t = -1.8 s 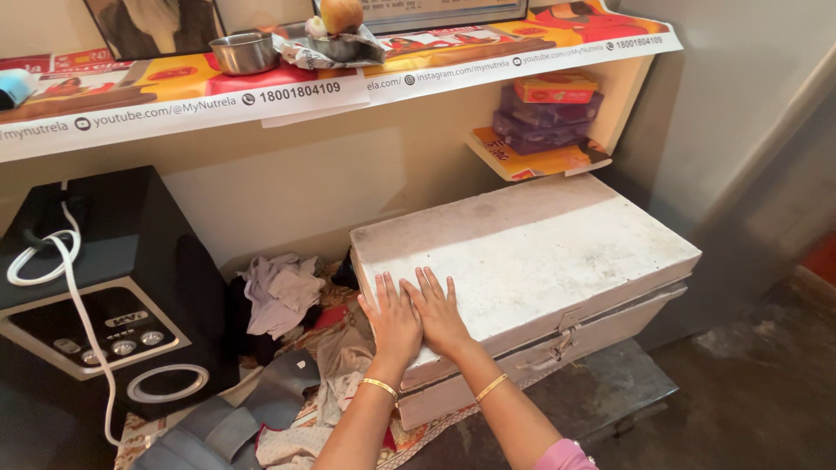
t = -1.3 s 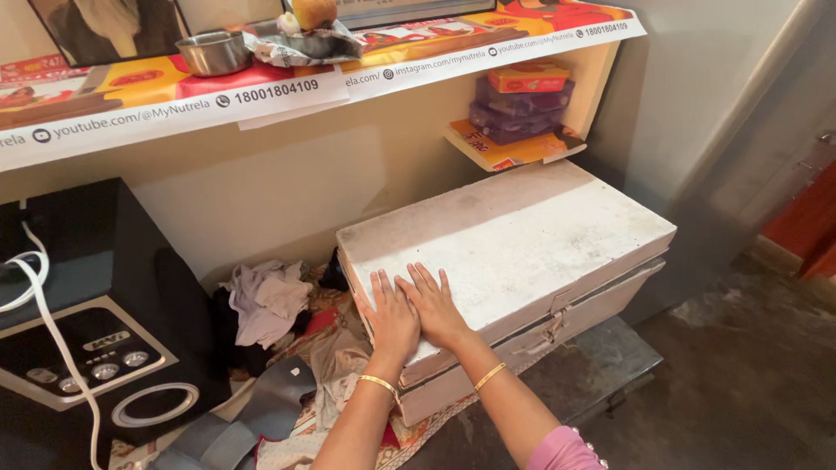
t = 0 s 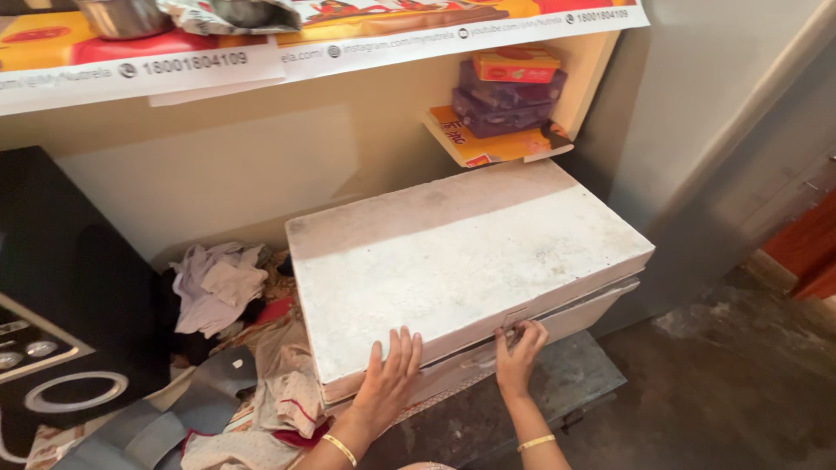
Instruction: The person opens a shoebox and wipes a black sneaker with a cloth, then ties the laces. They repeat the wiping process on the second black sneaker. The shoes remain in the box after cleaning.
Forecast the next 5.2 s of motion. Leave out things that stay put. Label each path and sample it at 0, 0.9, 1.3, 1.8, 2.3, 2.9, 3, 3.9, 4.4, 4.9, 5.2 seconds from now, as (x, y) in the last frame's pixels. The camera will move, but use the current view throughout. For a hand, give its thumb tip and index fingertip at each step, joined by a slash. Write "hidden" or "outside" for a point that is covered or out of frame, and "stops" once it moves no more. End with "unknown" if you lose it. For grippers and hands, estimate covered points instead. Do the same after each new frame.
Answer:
white metal trunk lid: (464, 268) (472, 224) (460, 177) (469, 178) (455, 164) (475, 159) (472, 166) (449, 198) (415, 196) (427, 195) (427, 195)
off-white cloth with red trim: (272, 398) (272, 398) (272, 398) (272, 398) (272, 398) (272, 398) (272, 398) (272, 398) (272, 398) (278, 438) (292, 420)
left hand: (414, 376)/(414, 335) (380, 284)/(412, 251) (362, 191)/(395, 158) (372, 200)/(389, 161) (368, 198)/(362, 143) (341, 151)/(334, 150) (332, 168)/(327, 166) (347, 242)/(320, 208) (380, 382)/(359, 351) (343, 424)/(324, 384) (329, 403)/(324, 397)
right hand: (499, 333)/(519, 324) (510, 257)/(516, 281) (495, 165)/(510, 199) (504, 178)/(507, 205) (491, 149)/(505, 181) (519, 160)/(526, 192) (508, 163)/(517, 194) (451, 207)/(454, 227) (425, 223)/(427, 210) (392, 402)/(386, 351) (372, 442)/(366, 365)

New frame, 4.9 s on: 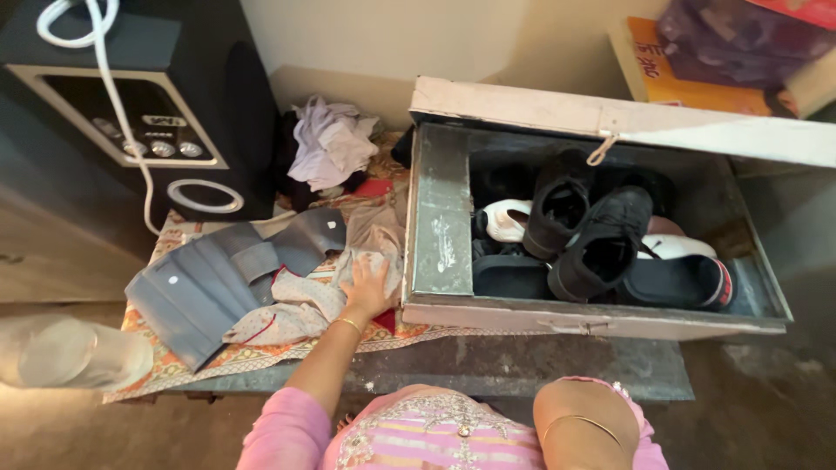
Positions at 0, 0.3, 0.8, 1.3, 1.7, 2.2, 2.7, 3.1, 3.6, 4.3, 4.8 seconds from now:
off-white cloth with red trim: (334, 285) (347, 272) (455, 266) (676, 374) (746, 391) (555, 256) (533, 251) (524, 268) (505, 353) (518, 263) (510, 247)
black lace-up sneaker: (602, 244) (602, 244) (602, 244) (617, 221) (590, 249) (472, 259) (464, 259) (446, 270) (470, 261) (457, 243) (448, 258)
left hand: (394, 297)/(387, 255) (384, 272)/(380, 264) (448, 257)/(478, 231) (623, 287)/(610, 253) (589, 287)/(570, 279) (474, 313)/(442, 292) (472, 283)/(435, 280) (467, 219)/(491, 228) (451, 224)/(501, 228) (421, 238)/(483, 244) (430, 241)/(481, 230)
right hand: (540, 353)/(556, 298) (516, 388)/(534, 306) (422, 322)/(432, 272) (701, 378)/(716, 369) (799, 407)/(779, 373) (541, 233)/(556, 217) (549, 198)/(586, 180) (483, 238)/(503, 213) (506, 354)/(508, 340) (447, 299)/(466, 265) (481, 235)/(486, 208)

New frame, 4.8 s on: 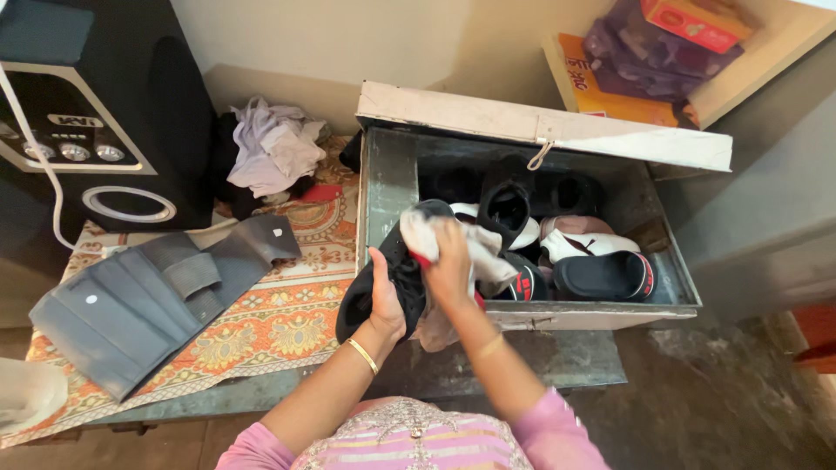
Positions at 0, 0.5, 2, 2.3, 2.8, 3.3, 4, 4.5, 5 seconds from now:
off-white cloth with red trim: (451, 258) (457, 247) (462, 254) (475, 251) (459, 250) (455, 250) (452, 277) (459, 258) (447, 265)
black lace-up sneaker: (392, 272) (393, 277) (395, 311) (409, 288) (393, 300) (386, 305) (404, 263) (401, 275) (392, 283)
left hand: (373, 255)/(424, 243) (393, 265)/(430, 256) (444, 312)/(430, 273) (444, 301)/(425, 280) (431, 287)/(429, 276) (403, 277)/(434, 266) (378, 255)/(427, 262) (373, 249)/(417, 238) (368, 261)/(409, 243)
right hand: (424, 248)/(428, 221) (426, 179)/(446, 160) (422, 268)/(425, 245) (455, 210)/(467, 197) (417, 246)/(422, 225) (407, 268)/(399, 244) (415, 296)/(431, 266) (434, 208)/(444, 176) (410, 264)/(446, 220)

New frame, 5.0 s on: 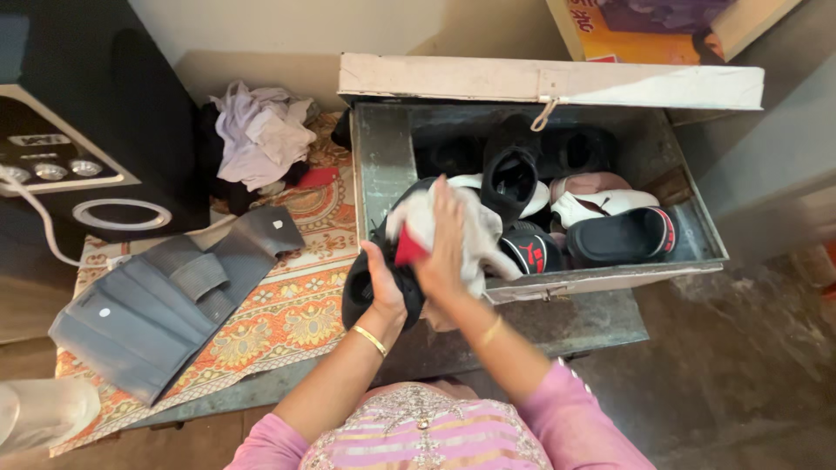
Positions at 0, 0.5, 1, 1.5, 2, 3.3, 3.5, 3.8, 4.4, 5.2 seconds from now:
off-white cloth with red trim: (447, 238) (454, 252) (458, 231) (439, 275) (451, 241) (437, 252) (435, 239) (455, 239) (447, 251) (493, 225)
black lace-up sneaker: (389, 264) (394, 246) (393, 255) (396, 243) (393, 254) (387, 241) (384, 254) (390, 258) (383, 239) (393, 239)
left hand: (363, 242)/(406, 216) (358, 228)/(414, 215) (365, 233)/(408, 206) (357, 240)/(411, 222) (363, 229)/(411, 213) (351, 231)/(416, 216) (351, 236)/(407, 214) (357, 229)/(408, 213) (324, 217)/(395, 189) (414, 246)/(414, 223)
right hand: (407, 241)/(440, 189) (419, 277)/(437, 242) (429, 193)/(441, 152) (402, 305)/(420, 260) (425, 173)/(425, 160) (411, 281)/(433, 245) (393, 262)/(389, 240) (401, 175)/(412, 165) (421, 264)/(456, 234) (495, 211)/(514, 184)

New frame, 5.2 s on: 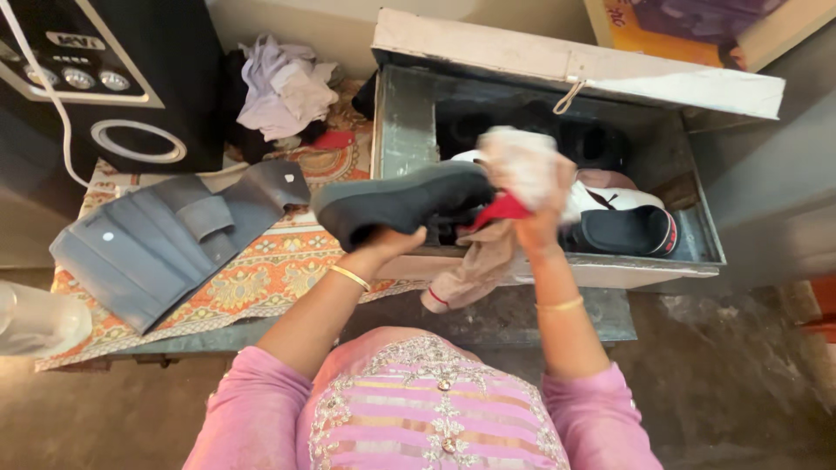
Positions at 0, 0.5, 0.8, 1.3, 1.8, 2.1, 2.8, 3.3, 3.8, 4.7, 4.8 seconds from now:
off-white cloth with red trim: (503, 198) (416, 214) (449, 209) (444, 208) (439, 221) (459, 214) (457, 207) (450, 203) (451, 203) (446, 209) (463, 204)
black lace-up sneaker: (402, 205) (361, 225) hidden hidden hidden hidden hidden hidden hidden hidden hidden
left hand: (422, 215)/(425, 192) (379, 207)/(376, 183) unknown
right hand: (507, 184)/(529, 160) (382, 235)/(374, 221) (435, 196)/(434, 171) (431, 206)/(434, 180) (384, 262)/(377, 235) (455, 196)/(470, 168) (456, 180)/(471, 154) (409, 200)/(418, 171) (391, 208)/(406, 177) (400, 205)/(415, 172) (441, 178)/(460, 151)

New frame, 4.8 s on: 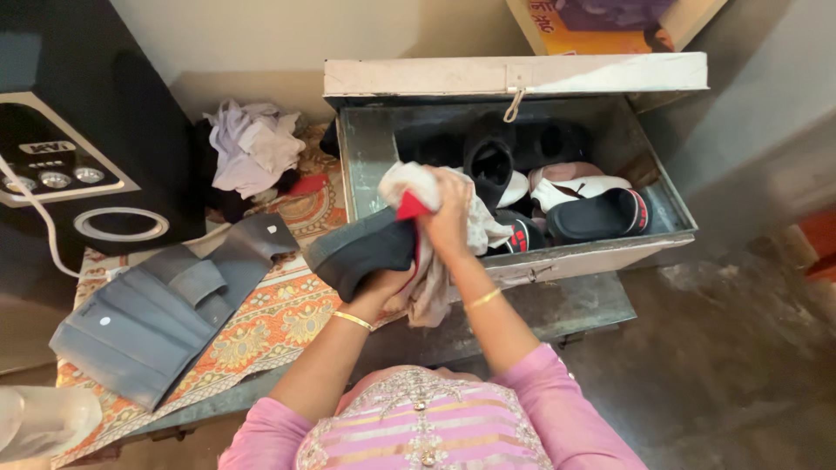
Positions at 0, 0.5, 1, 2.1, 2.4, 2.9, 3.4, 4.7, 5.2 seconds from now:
off-white cloth with red trim: (438, 225) (422, 227) (451, 222) (435, 216) (451, 233) (435, 216) (455, 225) (429, 237) (466, 221)
black lace-up sneaker: hidden hidden hidden hidden hidden hidden (393, 226) (393, 261) (418, 236)
right hand: (413, 203)/(426, 176) (389, 235)/(403, 202) (464, 174)/(473, 169) (398, 210)/(417, 184) (467, 179)/(479, 170) (419, 207)/(447, 179) (448, 228)/(457, 204) (408, 219)/(419, 193) (477, 195)/(494, 182)

